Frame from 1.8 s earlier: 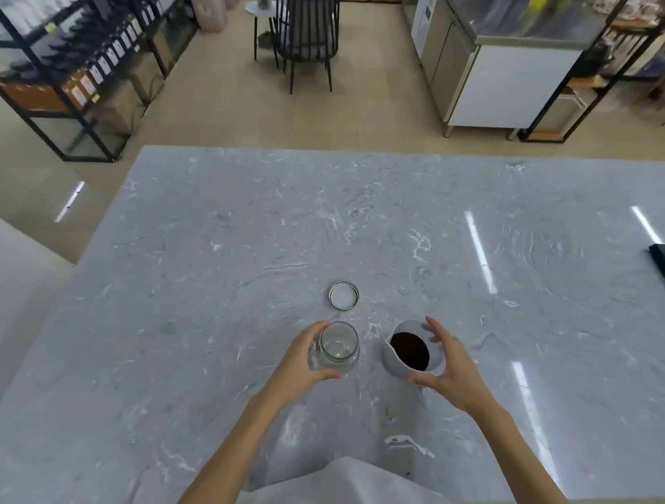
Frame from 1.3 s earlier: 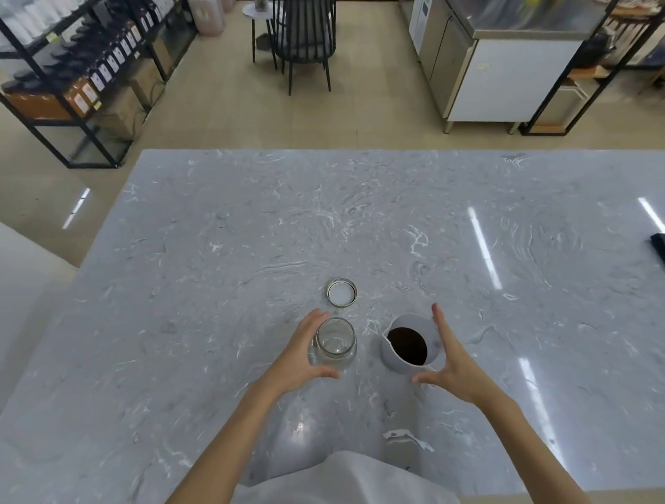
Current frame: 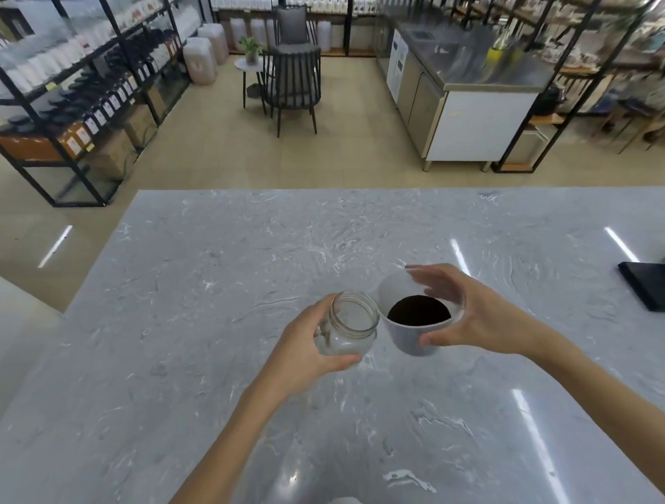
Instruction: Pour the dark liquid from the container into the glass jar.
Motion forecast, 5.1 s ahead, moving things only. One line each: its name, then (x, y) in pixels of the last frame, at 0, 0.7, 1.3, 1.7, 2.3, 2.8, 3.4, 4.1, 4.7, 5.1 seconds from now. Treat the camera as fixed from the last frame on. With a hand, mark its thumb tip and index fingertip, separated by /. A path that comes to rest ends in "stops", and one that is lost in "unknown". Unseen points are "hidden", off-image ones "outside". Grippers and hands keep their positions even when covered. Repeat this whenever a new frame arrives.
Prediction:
clear glass jar with handle: (348, 325) (395, 311) (404, 304) (403, 315) (366, 358) (349, 374) (352, 377) stops
translucent plastic measuring cup: (418, 311) (464, 281) (454, 273) (451, 289) (428, 346) (421, 386) (415, 387) (411, 386) (410, 385) (410, 392)
left hand: (365, 359)/(346, 294) (404, 345)/(393, 279) (416, 333)/(401, 270) (413, 344)/(398, 284) (378, 388)/(365, 329) (364, 403)/(347, 349) (367, 405)/(350, 349) stops
right hand: (419, 342)/(410, 276) (451, 302)/(422, 246) (453, 298)/(416, 243) (447, 316)/(415, 259) (434, 379)/(420, 311) (420, 419)/(426, 349) (404, 420)/(421, 341) (401, 398)/(412, 358) (396, 404)/(415, 360) (406, 423)/(409, 345)

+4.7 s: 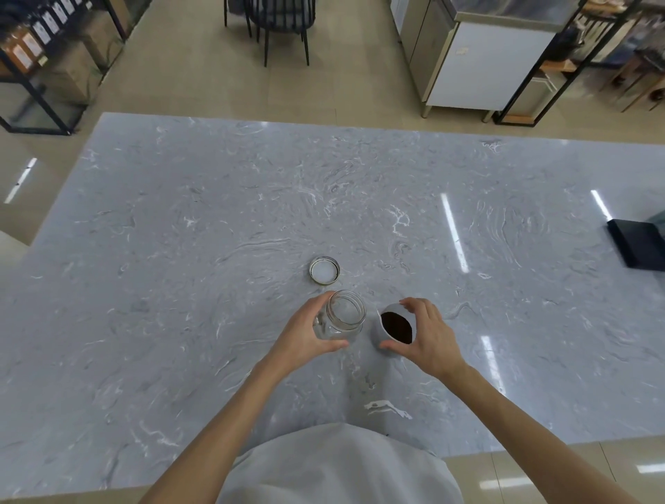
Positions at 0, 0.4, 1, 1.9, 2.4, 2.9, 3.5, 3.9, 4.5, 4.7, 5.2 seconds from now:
clear glass jar with handle: (340, 316) (340, 318) (344, 313) (385, 267) (403, 263) (414, 259) (410, 252) (407, 252) (405, 244) (406, 245) (406, 253)
translucent plastic measuring cup: (396, 326) (395, 333) (409, 317) (437, 243) (446, 240) (450, 236) (443, 228) (435, 221) (432, 211) (435, 215) (437, 228)
left hand: (351, 344)/(341, 291) (348, 346)/(336, 294) (351, 341)/(342, 289) (389, 295)/(379, 238) (407, 292)/(393, 235) (419, 287)/(405, 237) (413, 279)/(399, 225) (417, 279)/(394, 228) (414, 272)/(391, 220) (415, 272)/(391, 217) (412, 282)/(398, 231)
right hand: (381, 343)/(403, 303) (389, 361)/(398, 289) (400, 333)/(412, 288) (428, 264)/(402, 222) (435, 256)/(418, 224) (439, 250)/(425, 224) (432, 242)/(421, 218) (437, 216)/(424, 214) (430, 209)/(421, 207) (430, 221)/(422, 212) (430, 242)/(423, 219)

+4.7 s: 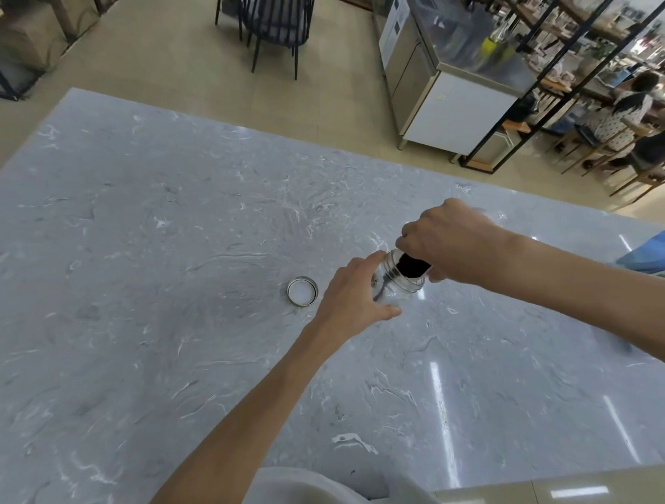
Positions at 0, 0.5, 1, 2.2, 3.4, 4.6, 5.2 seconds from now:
clear glass jar with handle: (396, 279) (395, 287) (388, 292) (372, 299) stops
translucent plastic measuring cup: (430, 255) (431, 268) (426, 269) (404, 278) (405, 280) (401, 280) (407, 283)
left hand: (403, 307)/(383, 249) (398, 317)/(388, 264) (390, 320)/(379, 265) (374, 330)/(365, 274) stops
right hand: (425, 260)/(418, 250) (423, 280)/(418, 257) (410, 285)/(410, 265) (395, 292)/(390, 274) (394, 294)/(388, 273) (398, 291)/(386, 274) (399, 297)/(391, 275)

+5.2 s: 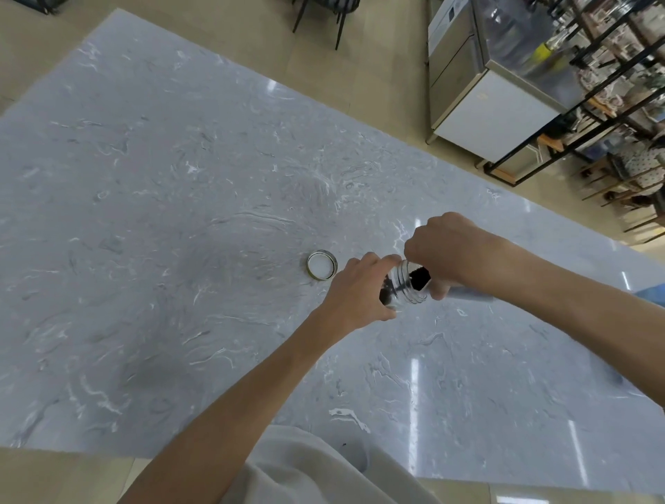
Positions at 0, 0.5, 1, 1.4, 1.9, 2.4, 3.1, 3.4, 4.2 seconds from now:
clear glass jar with handle: (400, 286) (404, 285) (402, 288) (400, 288) (382, 283) (401, 278) (410, 270) stops
translucent plastic measuring cup: (445, 275) (451, 273) (440, 272) (440, 274) (435, 271) (453, 265) (468, 251) (467, 253) (460, 253)
left hand: (396, 312)/(397, 257) (401, 312)/(401, 256) (398, 315)/(399, 264) (395, 316)/(398, 263) (385, 310)/(387, 258) (405, 304)/(406, 254) (415, 298)/(414, 242) (413, 300)/(413, 243) (409, 300)/(410, 244)
right hand: (432, 288)/(432, 265) (438, 287)/(442, 265) (433, 274)/(427, 266) (432, 290)/(430, 267) (423, 286)/(410, 259) (437, 284)/(419, 252) (453, 281)/(454, 250) (454, 282)/(455, 250) (442, 286)/(447, 254)

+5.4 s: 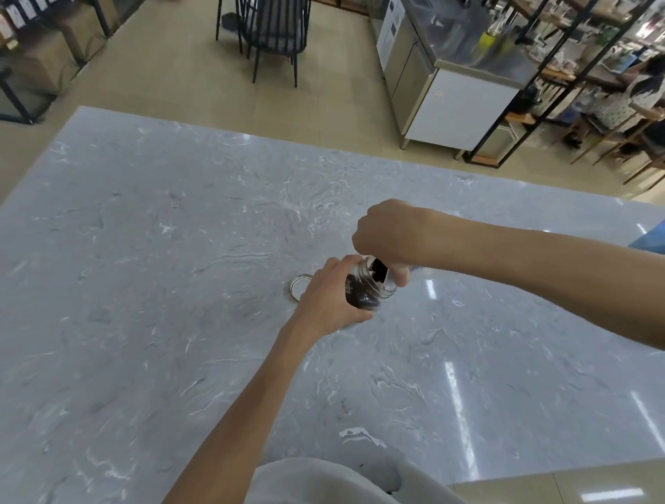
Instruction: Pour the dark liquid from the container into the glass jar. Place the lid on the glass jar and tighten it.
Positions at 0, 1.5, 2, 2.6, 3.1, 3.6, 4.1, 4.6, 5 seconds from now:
clear glass jar with handle: (367, 286) (358, 291) (367, 283) (368, 283) (372, 289) (365, 290) (369, 289) (339, 297) (292, 314)
translucent plastic measuring cup: (403, 253) hidden (407, 248) (408, 241) (408, 245) (406, 242) (404, 248) (394, 272) (385, 296)
left hand: (374, 313)/(364, 260) (375, 308)/(357, 266) (377, 309)/(360, 261) (378, 310)/(362, 260) (379, 316)/(364, 268) (372, 318)/(357, 266) (375, 315)/(361, 264) (348, 326)/(336, 270) (310, 343)/(284, 288)

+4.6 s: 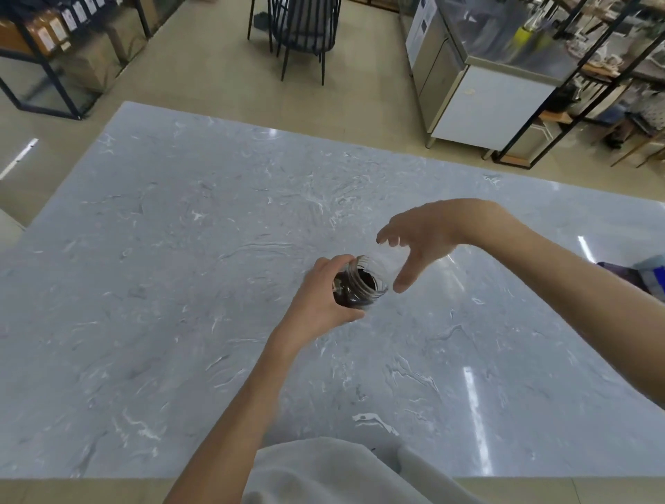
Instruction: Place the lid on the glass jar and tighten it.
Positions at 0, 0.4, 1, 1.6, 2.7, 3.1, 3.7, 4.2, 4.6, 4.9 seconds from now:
clear glass jar with handle: (357, 284) (312, 298) (313, 340) (316, 335) (311, 335) (311, 333) (305, 338) stops
translucent plastic measuring cup: (412, 260) (402, 283) (386, 342) (379, 341) (372, 342) (372, 342) hidden hidden hidden hidden
gold metal jar lid: (324, 278) (324, 278) (324, 278) (324, 278) (322, 276) (326, 289) (315, 330) stops
left hand: (365, 312)/(356, 258) (327, 327)/(306, 274) (322, 366)/(313, 316) (320, 360)/(320, 312) (316, 363)/(309, 313) (319, 359)/(318, 313) stops
right hand: (390, 292)/(374, 239) (384, 307)/(391, 249) (374, 364)/(383, 305) (369, 370)/(381, 301) (315, 288)/(316, 260) (320, 296)/(344, 297) (313, 350)/(300, 308) (292, 346)/(323, 308) (293, 340)/(330, 318) (301, 345)/(325, 279)

